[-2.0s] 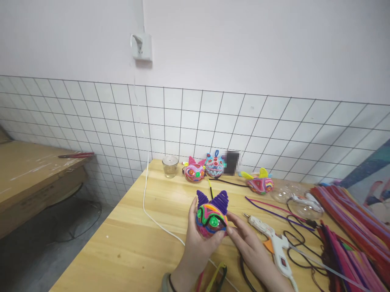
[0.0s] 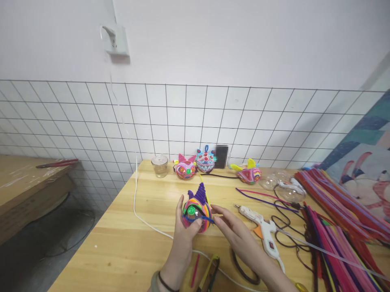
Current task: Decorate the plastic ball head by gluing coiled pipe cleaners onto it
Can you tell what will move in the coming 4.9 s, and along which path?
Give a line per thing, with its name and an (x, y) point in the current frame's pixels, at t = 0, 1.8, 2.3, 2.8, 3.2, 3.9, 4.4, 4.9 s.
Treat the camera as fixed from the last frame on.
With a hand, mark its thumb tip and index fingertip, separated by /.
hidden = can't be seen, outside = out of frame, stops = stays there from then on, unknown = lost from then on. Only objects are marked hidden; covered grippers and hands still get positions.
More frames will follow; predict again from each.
cat-face ball with purple ears: (196, 214) (182, 207) (186, 209) (190, 210) (190, 211) (192, 213) (195, 214) (202, 218)
black scissors: (241, 264) hidden (214, 244) (207, 233) (206, 231) (210, 230) (236, 233) (247, 239)
blue pipe cleaner: (210, 220) (213, 211) (218, 215) (229, 217) (228, 216) (223, 215) (239, 223) (247, 231)
left hand: (200, 216)/(183, 197) (187, 205)/(167, 195) (189, 208)/(174, 198) (195, 209)/(178, 200) (195, 211)/(180, 201) (195, 211)/(183, 201) (200, 216)/(184, 200) (209, 221)/(191, 200)

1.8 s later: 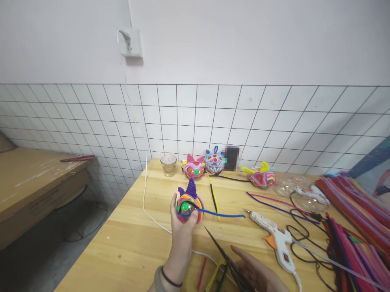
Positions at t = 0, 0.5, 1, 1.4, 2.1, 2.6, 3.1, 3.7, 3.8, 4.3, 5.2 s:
cat-face ball with purple ears: (190, 208) (193, 210) (198, 212) (198, 213) (200, 215) (203, 216) (210, 220) (225, 219) (227, 220) (226, 220) (234, 217)
black scissors: hidden (223, 250) (216, 239) (216, 236) (220, 235) (246, 240) (261, 250) stops
blue pipe cleaner: (222, 215) (228, 219) (239, 223) (238, 222) (233, 220) (250, 229) (266, 246) stops
left hand: (195, 207)/(176, 194) (197, 209)/(182, 198) (203, 211)/(186, 200) (203, 213)/(188, 201) (204, 213)/(190, 202) (208, 218)/(192, 200) (217, 224)/(200, 201) (216, 219)/(199, 201) (214, 218)/(199, 202) (220, 222)/(204, 204) (205, 211)/(201, 216)

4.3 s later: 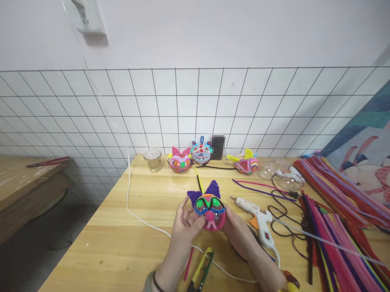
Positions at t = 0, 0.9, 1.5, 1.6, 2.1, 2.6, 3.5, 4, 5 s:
cat-face ball with purple ears: (210, 211) (217, 208) (206, 215) (206, 215) (209, 216) (206, 218) (196, 208) (196, 209) (168, 195)
left hand: (203, 215)/(189, 198) (188, 205)/(186, 210) (197, 214)/(204, 204) (199, 217)/(204, 202) (199, 219)/(204, 202) (209, 236)/(203, 201) (197, 218)/(194, 198) (198, 218)/(193, 197) (172, 197)/(164, 192)
right hand: (223, 205)/(207, 202) (229, 204)/(217, 205) unknown

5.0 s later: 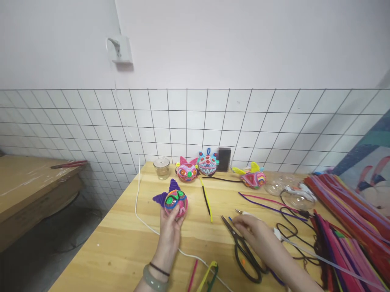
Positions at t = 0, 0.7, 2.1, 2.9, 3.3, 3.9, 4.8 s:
cat-face ball with purple ears: (175, 203) (180, 204) (186, 210) (198, 216) stops
short black pipe cleaner: (207, 200) (207, 200) (204, 189) (202, 227) (202, 224) (198, 220) (195, 221)
left hand: (180, 204)/(172, 199) (187, 208)/(174, 197) (196, 213)/(179, 201) (191, 214)/(189, 205) (192, 213)/(190, 205) (197, 215)/(191, 206) (196, 215)/(193, 208)
right hand: (235, 223)/(231, 227) (212, 195)/(214, 193) (213, 191)/(211, 192) (207, 229)/(199, 224) (208, 230)/(198, 226) (207, 232)/(197, 227) (213, 234)/(199, 230)

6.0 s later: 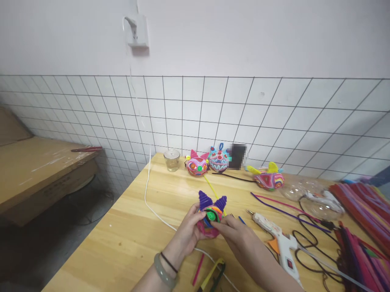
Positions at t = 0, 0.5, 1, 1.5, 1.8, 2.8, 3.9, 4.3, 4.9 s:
cat-face ball with purple ears: (210, 220) (184, 200) (183, 203) (187, 213) (204, 206) (211, 207) (203, 209) (209, 212) (215, 216)
short black pipe cleaner: (210, 223) (210, 223) (209, 224) (208, 224) (216, 247) (230, 244) (221, 221) (223, 229) (217, 225)
left hand: (207, 212)/(208, 206) (169, 192)/(189, 195) (167, 193)/(192, 198) (175, 193)/(199, 199) (179, 196)/(206, 199) (187, 198)/(204, 197) (198, 201)/(202, 201) (197, 202)/(206, 199) (204, 210)/(208, 200)

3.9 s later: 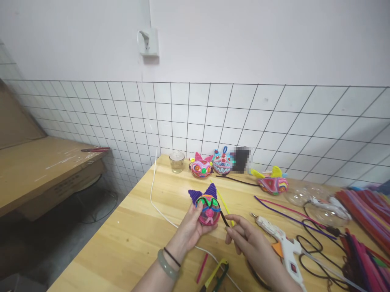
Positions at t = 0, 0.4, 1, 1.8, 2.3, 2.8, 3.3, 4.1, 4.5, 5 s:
cat-face ball with purple ears: (208, 209) (214, 212) (220, 216) (219, 218) (218, 219) (221, 225) (223, 233) (226, 241) (226, 239) (225, 237)
short black pipe cleaner: (225, 221) (227, 228) (221, 225) (219, 222) (219, 225) (222, 229) (226, 235) (227, 243) stops
left hand: (203, 201)/(206, 202) (202, 202)/(211, 200) (208, 210)/(212, 200) (218, 213)/(217, 201) (214, 212)/(215, 201) (219, 215)/(223, 209) (223, 222)/(227, 217) (226, 228)/(232, 220) (225, 227)/(231, 220) (223, 226)/(229, 220)
right hand: (226, 226)/(223, 223) (226, 228)/(224, 235) (226, 229)/(217, 224) (225, 229)/(215, 227) (233, 235)/(220, 232) (234, 233)/(223, 235) (233, 244)/(225, 244) (239, 251)/(231, 254) (239, 254)/(229, 254) (236, 251)/(231, 249)

